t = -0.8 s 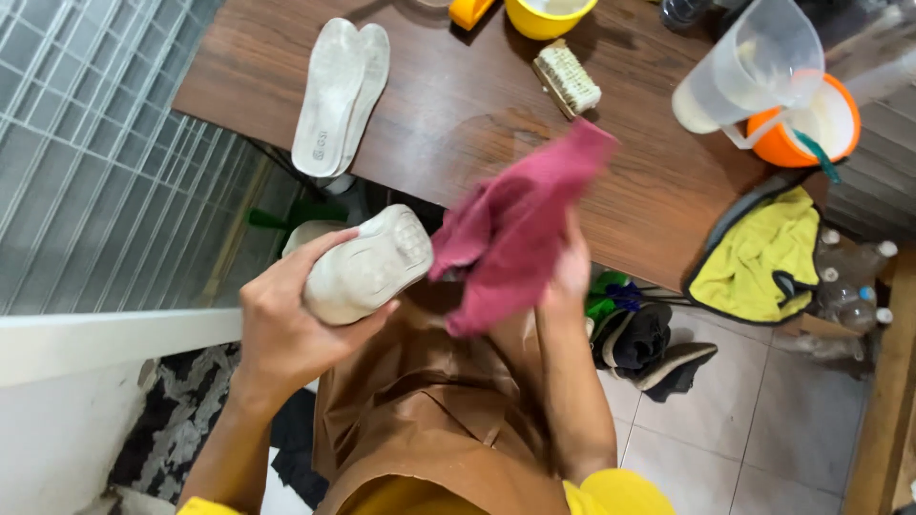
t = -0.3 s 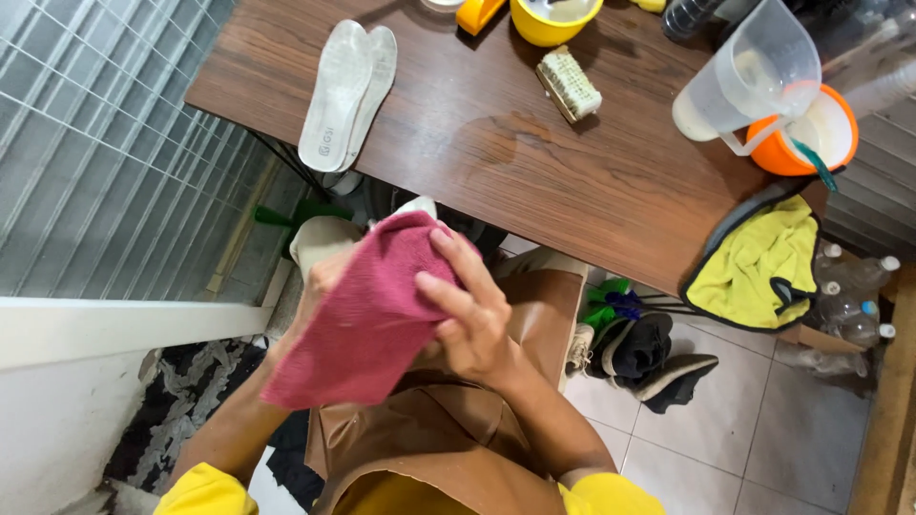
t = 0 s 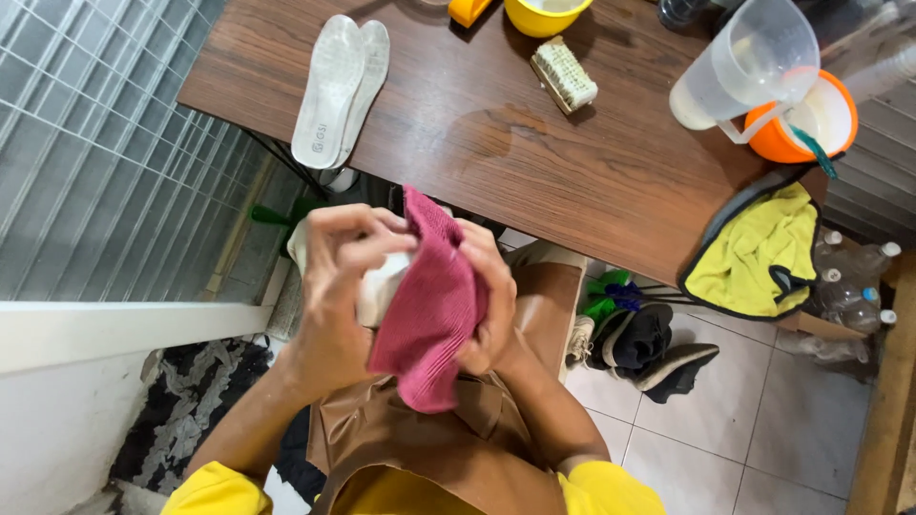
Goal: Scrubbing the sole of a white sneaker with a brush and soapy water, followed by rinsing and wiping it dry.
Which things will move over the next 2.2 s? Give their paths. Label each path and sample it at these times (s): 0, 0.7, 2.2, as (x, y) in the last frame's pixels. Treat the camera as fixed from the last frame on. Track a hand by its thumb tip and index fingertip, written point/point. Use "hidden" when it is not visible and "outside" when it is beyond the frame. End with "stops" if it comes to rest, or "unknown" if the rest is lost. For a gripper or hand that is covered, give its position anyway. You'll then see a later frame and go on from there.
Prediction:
white sneaker: (384, 286) (416, 263) (370, 252)
dark pink cloth: (429, 303) (482, 262) (437, 262)
left hand: (437, 289)/(408, 258) (387, 267)/(402, 270) (332, 194)/(434, 179)
right hand: (464, 363)/(464, 243) (499, 358)/(483, 277) (432, 303)/(445, 216)

